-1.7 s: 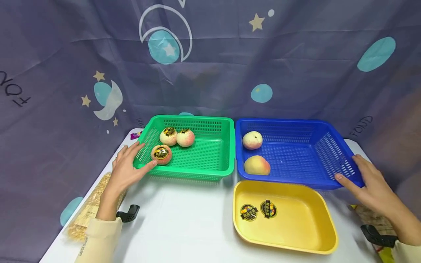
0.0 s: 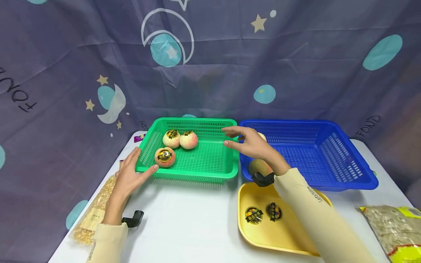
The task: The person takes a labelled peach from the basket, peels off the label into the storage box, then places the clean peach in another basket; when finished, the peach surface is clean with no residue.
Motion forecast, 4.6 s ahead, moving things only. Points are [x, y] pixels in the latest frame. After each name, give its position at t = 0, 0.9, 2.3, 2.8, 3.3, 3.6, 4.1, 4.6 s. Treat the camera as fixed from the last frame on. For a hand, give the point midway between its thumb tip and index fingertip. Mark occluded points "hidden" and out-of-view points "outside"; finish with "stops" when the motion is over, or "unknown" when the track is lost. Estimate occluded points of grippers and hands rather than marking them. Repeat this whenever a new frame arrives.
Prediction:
pale yellow-pink peach: [189, 140] [189, 140] [189, 140] [189, 141] [190, 140] [189, 142] [189, 142] [190, 127]
round black and gold label: [187, 134] [187, 134] [187, 134] [189, 134] [189, 134] [188, 135] [188, 136] [190, 121]
right hand: [229, 137] [206, 139] [196, 133] [199, 136] [195, 138] [195, 140] [193, 140] [194, 127]

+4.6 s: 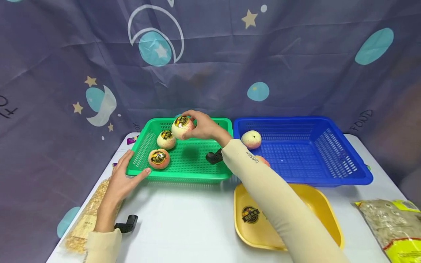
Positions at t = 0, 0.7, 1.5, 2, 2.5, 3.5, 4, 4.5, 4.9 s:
pale yellow-pink peach: [182, 128] [193, 159] [209, 208] [210, 214] [214, 217] stops
round black and gold label: [182, 121] [193, 151] [206, 202] [206, 209] [212, 214] [226, 204] [260, 211] [270, 229] [270, 233]
left hand: [145, 160] [147, 159] [198, 205] [205, 211] [217, 215] stops
right hand: [187, 127] [197, 158] [212, 208] [213, 216] [218, 211] [233, 197] [265, 202] [279, 227] [282, 230]

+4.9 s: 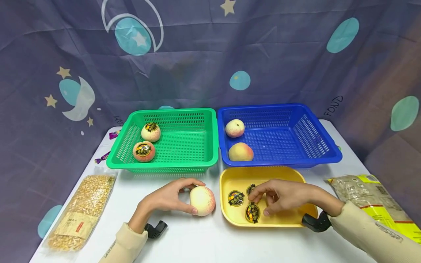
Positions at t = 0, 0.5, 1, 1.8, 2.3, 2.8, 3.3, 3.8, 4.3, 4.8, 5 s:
pale yellow-pink peach: [203, 201] [203, 202] [198, 202] [227, 129] [255, 115] [266, 123] [263, 136] [262, 144] [266, 150] [261, 148] [256, 138]
left hand: [207, 201] [207, 202] [202, 199] [231, 125] [260, 113] [274, 121] [270, 135] [269, 143] [273, 148] [273, 143] [268, 140]
right hand: [264, 210] [268, 209] [299, 162] [324, 144] stops

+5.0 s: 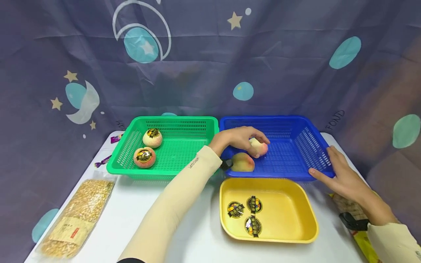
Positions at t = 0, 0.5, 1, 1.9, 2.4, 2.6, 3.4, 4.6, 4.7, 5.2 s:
left hand: [270, 150] [241, 148] [190, 143] [133, 152] stops
right hand: [327, 158] [327, 158] [328, 158] [328, 158] [298, 147] [267, 146] [183, 139] [146, 160] [148, 160] [151, 160]

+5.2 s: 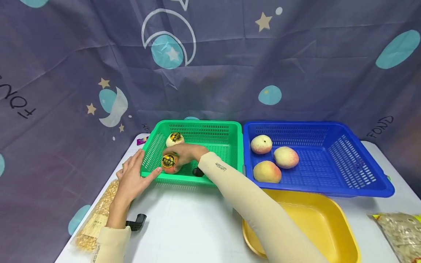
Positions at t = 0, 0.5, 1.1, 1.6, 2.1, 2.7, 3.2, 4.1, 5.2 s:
reddish peach: [170, 163] [178, 156] [193, 155] [208, 190] [215, 220] [216, 222] [220, 222] [219, 218] [219, 218]
round black and gold label: [168, 161] [175, 151] [193, 150] [208, 185] [212, 215] [215, 216] [221, 218] [266, 206] [307, 249]
left hand: [157, 159] [157, 159] [156, 159] [168, 166] [191, 200] [215, 215] [225, 220] stops
right hand: [173, 164] [180, 154] [195, 154] [211, 189] [217, 218] [217, 221] [219, 218] [275, 200] [311, 240]

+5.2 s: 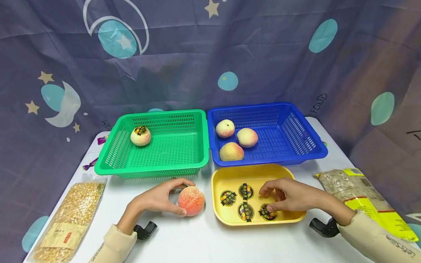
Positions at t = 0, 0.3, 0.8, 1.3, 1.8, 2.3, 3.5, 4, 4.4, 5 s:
reddish peach: [191, 201] [191, 201] [190, 202] [198, 183] [241, 138] [266, 131] [264, 153] [256, 152] stops
left hand: [196, 201] [196, 202] [195, 202] [203, 182] [248, 136] [273, 129] [266, 149] [268, 143] [254, 132] [180, 130]
right hand: [270, 204] [270, 202] [282, 175] [307, 140] [312, 140] [312, 140] [311, 141] [312, 140] [312, 140] [309, 135]

